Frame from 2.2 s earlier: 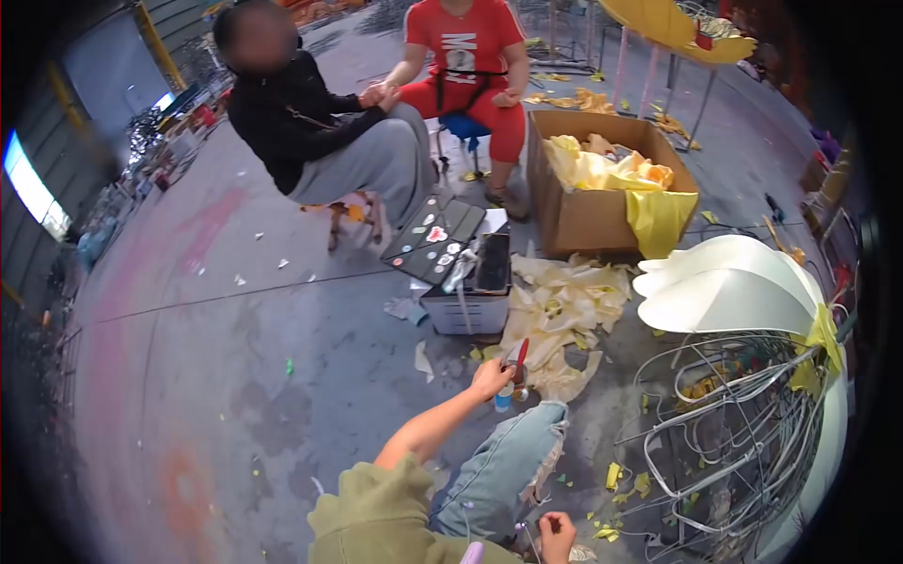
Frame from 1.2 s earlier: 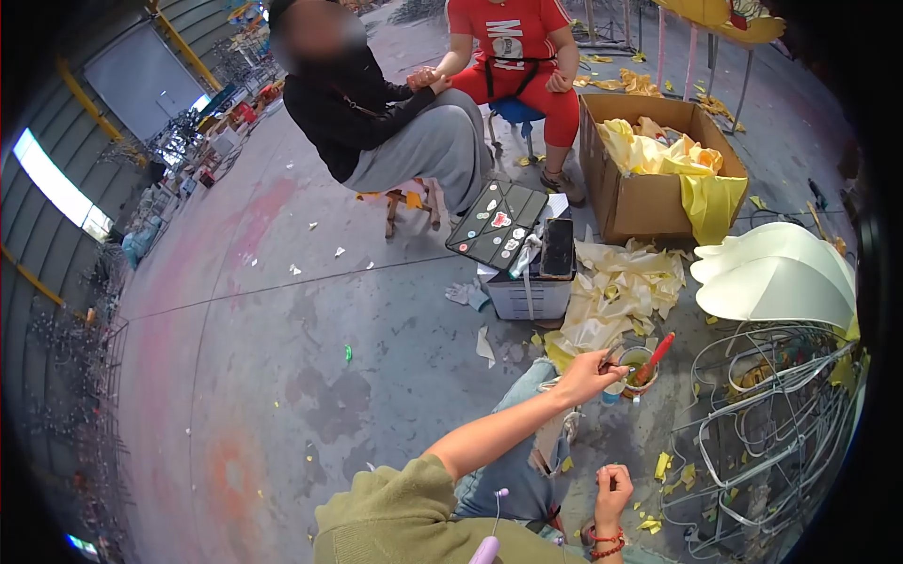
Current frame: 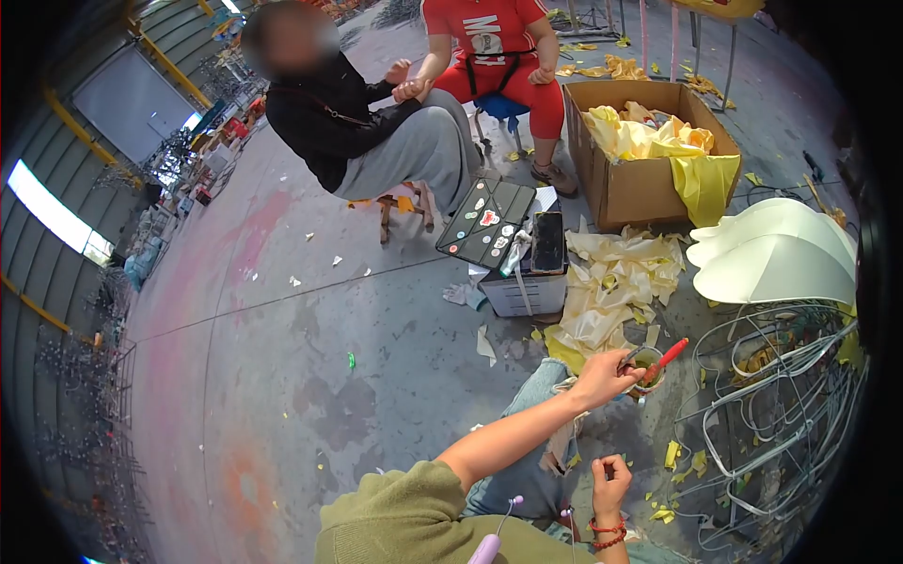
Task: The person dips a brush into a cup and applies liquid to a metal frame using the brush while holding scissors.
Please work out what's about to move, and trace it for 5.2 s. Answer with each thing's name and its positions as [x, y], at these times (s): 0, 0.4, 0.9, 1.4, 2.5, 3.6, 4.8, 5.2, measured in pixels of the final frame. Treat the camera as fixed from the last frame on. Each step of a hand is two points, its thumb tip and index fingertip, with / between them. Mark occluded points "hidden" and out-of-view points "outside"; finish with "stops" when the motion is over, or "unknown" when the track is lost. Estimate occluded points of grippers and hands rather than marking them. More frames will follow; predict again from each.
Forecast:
left hand: [642, 372]/[625, 371] [647, 373]/[630, 372] [650, 375]/[633, 374] stops

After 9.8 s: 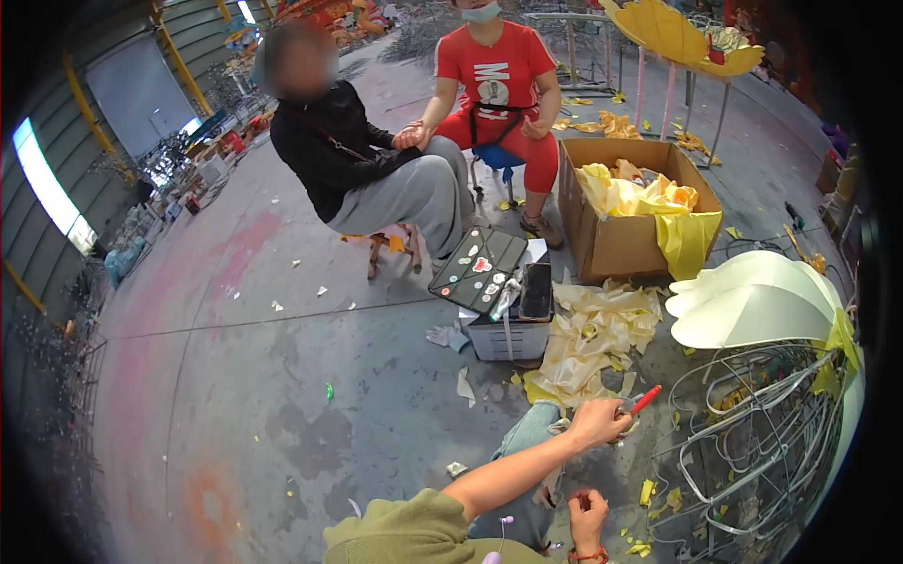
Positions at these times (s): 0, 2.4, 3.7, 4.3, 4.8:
small cup with red-handled brush, bunched with scissors and a small blue bottle: [622, 416] [607, 434] stops
left hand: [630, 414]/[613, 417] [617, 428]/[605, 423] [615, 427]/[604, 422] [620, 426]/[608, 421] [606, 428]/[594, 425]

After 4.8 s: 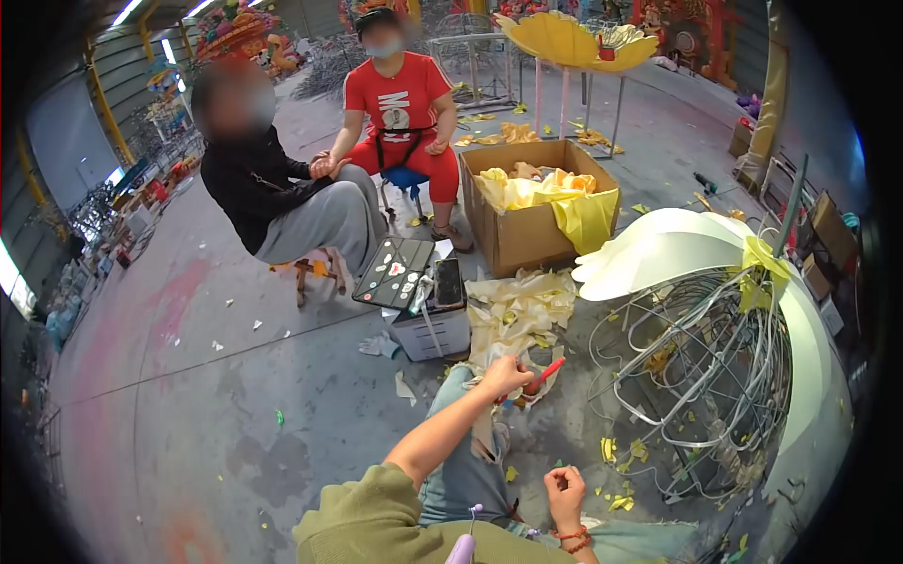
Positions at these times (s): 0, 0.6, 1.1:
small cup with red-handled brush, bunched with scissors and a small blue bottle: [528, 385] [521, 417] [524, 424]
left hand: [530, 376]/[519, 378] [518, 398]/[508, 399] [519, 418]/[511, 420]
right hand: [548, 476]/[551, 479] [551, 506]/[554, 508] [541, 501]/[544, 504]

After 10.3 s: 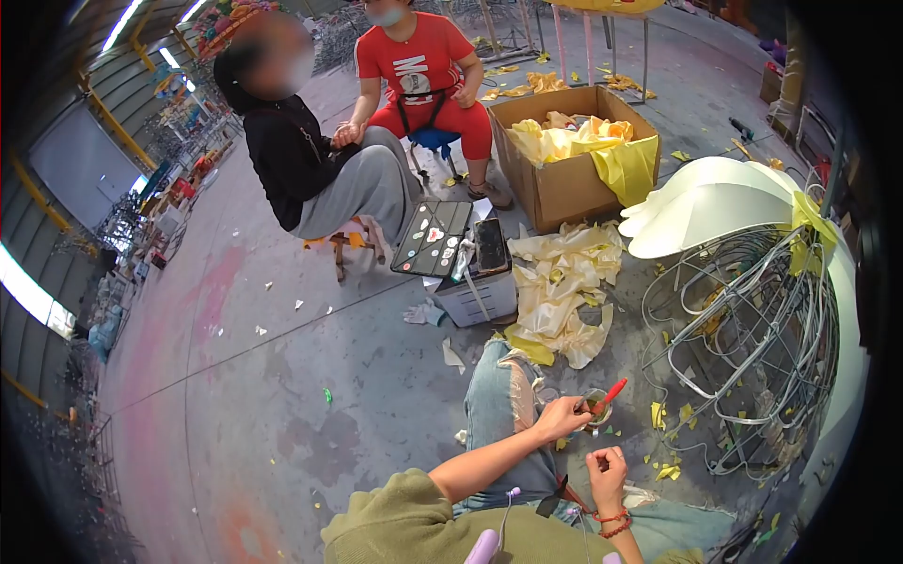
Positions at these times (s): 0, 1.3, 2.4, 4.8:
small cup with red-handled brush, bunched with scissors and a small blue bottle: [597, 409] [596, 415] [597, 419] [594, 433]
left hand: [587, 416]/[583, 413] [588, 423]/[582, 417] [589, 424]/[580, 420] outside
right hand: [589, 457]/[595, 461] [589, 458]/[595, 461] [590, 459]/[595, 462] [602, 423]/[596, 438]

